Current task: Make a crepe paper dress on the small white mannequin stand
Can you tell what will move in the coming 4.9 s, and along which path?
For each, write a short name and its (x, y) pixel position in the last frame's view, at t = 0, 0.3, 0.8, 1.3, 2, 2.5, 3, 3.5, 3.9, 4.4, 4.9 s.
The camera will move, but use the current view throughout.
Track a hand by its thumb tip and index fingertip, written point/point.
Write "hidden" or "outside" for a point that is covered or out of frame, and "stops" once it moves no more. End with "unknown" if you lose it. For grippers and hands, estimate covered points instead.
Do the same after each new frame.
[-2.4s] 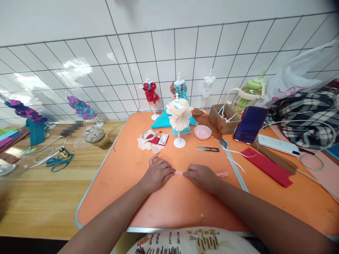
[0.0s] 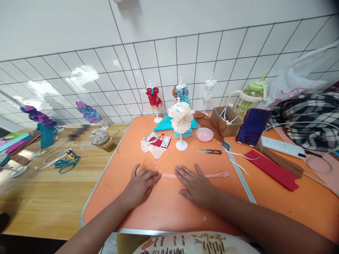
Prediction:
pink crepe paper strip: (172, 176) (180, 176) (191, 175) (174, 179) (199, 172) (165, 164) (168, 164) (178, 168) (164, 157) (216, 178) (170, 158)
left hand: (154, 183)/(162, 176) (156, 196)/(159, 178) (156, 195)/(159, 177) (160, 197)/(161, 180) (154, 179)/(156, 175) (159, 164)/(159, 161) (164, 163)/(164, 163) (163, 160)/(164, 160) (163, 158)/(163, 159) (162, 159)/(163, 157) (161, 156)/(161, 156)
right hand: (180, 193)/(175, 173) (190, 193)/(184, 173) (218, 192)/(214, 170) (179, 175)/(180, 175) (161, 179)/(162, 179) (170, 167)/(169, 170) (169, 167)/(166, 167) (169, 161)/(166, 164) (168, 159)/(165, 157) (171, 161)/(165, 162) (170, 156)/(165, 152)

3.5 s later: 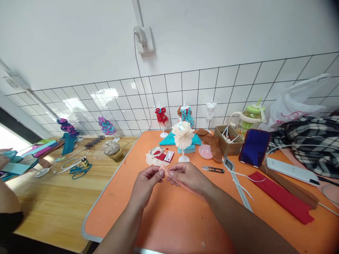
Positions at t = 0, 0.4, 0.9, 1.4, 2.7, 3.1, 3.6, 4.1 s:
pink crepe paper strip: (177, 181) (165, 170) (213, 195) (171, 171) (193, 151) (195, 145) (187, 149) (187, 153)
mannequin stand with cream paper dress: (183, 138) (183, 138) (183, 138) (183, 138) (186, 137) (192, 148) (186, 152) (185, 154)
left hand: (164, 172)/(165, 172) (164, 170)/(165, 171) (164, 171)/(165, 169) (163, 168)/(163, 168) (191, 148)/(188, 144) (194, 159)/(191, 156) (190, 165)/(183, 154) (182, 162)/(170, 146)
right hand: (169, 172)/(166, 176) (169, 171)/(167, 170) (172, 174)/(166, 174) (171, 168)/(166, 165) (200, 150)/(198, 152) (200, 147)/(198, 146) (193, 147)/(202, 139) (189, 151)/(201, 130)

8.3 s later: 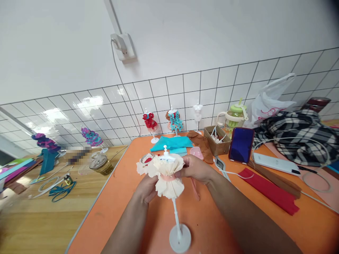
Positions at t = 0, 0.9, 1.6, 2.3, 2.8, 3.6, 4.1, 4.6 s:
pink crepe paper strip: (169, 179) (167, 173) (160, 178) (161, 181) (167, 180) (167, 173) (165, 177) (172, 176)
mannequin stand with cream paper dress: (169, 181) (163, 178) (159, 183) (159, 185) (168, 183) (165, 179) (165, 180) (165, 177)
right hand: (175, 178)/(171, 172) (175, 174)/(174, 172) (166, 175)/(167, 173) (166, 179)/(167, 177) (170, 177)/(169, 176) (171, 172)/(168, 170) (171, 173)/(170, 171) (167, 176)/(167, 165)

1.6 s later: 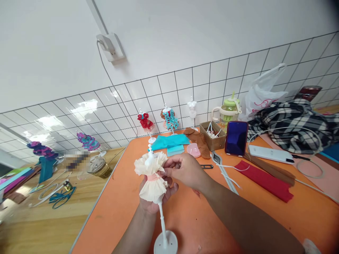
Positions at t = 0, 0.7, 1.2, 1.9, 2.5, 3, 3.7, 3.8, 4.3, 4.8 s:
pink crepe paper strip: (154, 177) (156, 180) (161, 178) (163, 172) (160, 175) (167, 174) (167, 164) (167, 165) (166, 166) (165, 168)
mannequin stand with cream paper dress: (154, 182) (154, 184) (162, 181) (160, 178) (161, 179) (159, 176) (160, 170) (160, 170) (160, 170) (153, 170)
left hand: (146, 175)/(156, 171) (156, 173)/(162, 171) unknown
right hand: (160, 174)/(161, 172) (160, 177)/(162, 176) (164, 175)/(164, 175) (166, 170)/(163, 169) (166, 172)/(165, 170) (162, 174)/(161, 164) (164, 164)/(169, 164) (165, 165)/(169, 166) (170, 166)/(174, 167) (174, 171)/(172, 169)

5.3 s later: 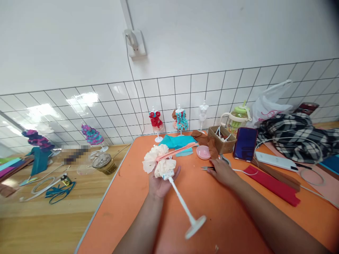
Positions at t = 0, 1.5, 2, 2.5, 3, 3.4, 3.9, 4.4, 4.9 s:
pink crepe paper strip: (175, 152) (177, 168) (179, 172) (191, 170) (201, 175) (211, 186) (216, 194) (208, 180) (216, 190)
mannequin stand with cream paper dress: (164, 166) (166, 170) (168, 166) (175, 160) (182, 163) (186, 166) (186, 169) (187, 166) (186, 163)
black thread snips: (209, 169) (189, 161) (199, 174) (196, 160) (202, 162) (204, 165) stops
left hand: (158, 160)/(164, 158) (169, 166)/(167, 159) (174, 166)/(171, 157) (190, 160)/(178, 149) (200, 162)/(184, 155) (203, 166)/(188, 156) (204, 169)/(191, 157) (203, 165)/(190, 154) (203, 164)/(190, 154)
right hand: (210, 169)/(209, 164) (180, 166)/(184, 172) (199, 167)/(208, 176) (202, 147)/(211, 162) (205, 149)/(211, 160) (210, 152)/(215, 164) (213, 156)/(223, 166) (208, 152)/(218, 166) (208, 152)/(217, 167)

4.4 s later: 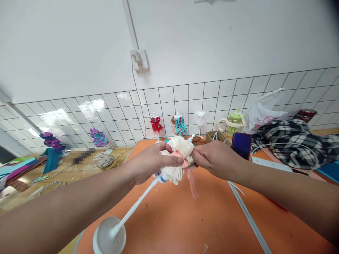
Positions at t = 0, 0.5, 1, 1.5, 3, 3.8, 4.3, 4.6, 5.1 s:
pink crepe paper strip: (190, 175) (196, 184) (198, 182) (173, 159) (177, 167) (183, 165) (181, 168) stops
mannequin stand with cream paper dress: (174, 163) (174, 161) (173, 161) (164, 165) (173, 171) stops
black thread snips: (192, 165) (193, 166) (193, 166) (202, 191) (183, 175) (184, 172) (182, 176) stops
left hand: (185, 162)/(178, 154) (186, 161)/(178, 154) (183, 159)/(176, 154) (165, 159)/(163, 158) (175, 165)/(173, 167) (174, 168)/(170, 167) stops
right hand: (193, 153)/(202, 165) (193, 152)/(201, 166) (194, 154)/(203, 166) (195, 175)/(190, 186) (187, 172)/(185, 182) (187, 175)/(184, 177) (186, 175)/(184, 189) (186, 175)/(183, 188) (184, 178)/(184, 187)

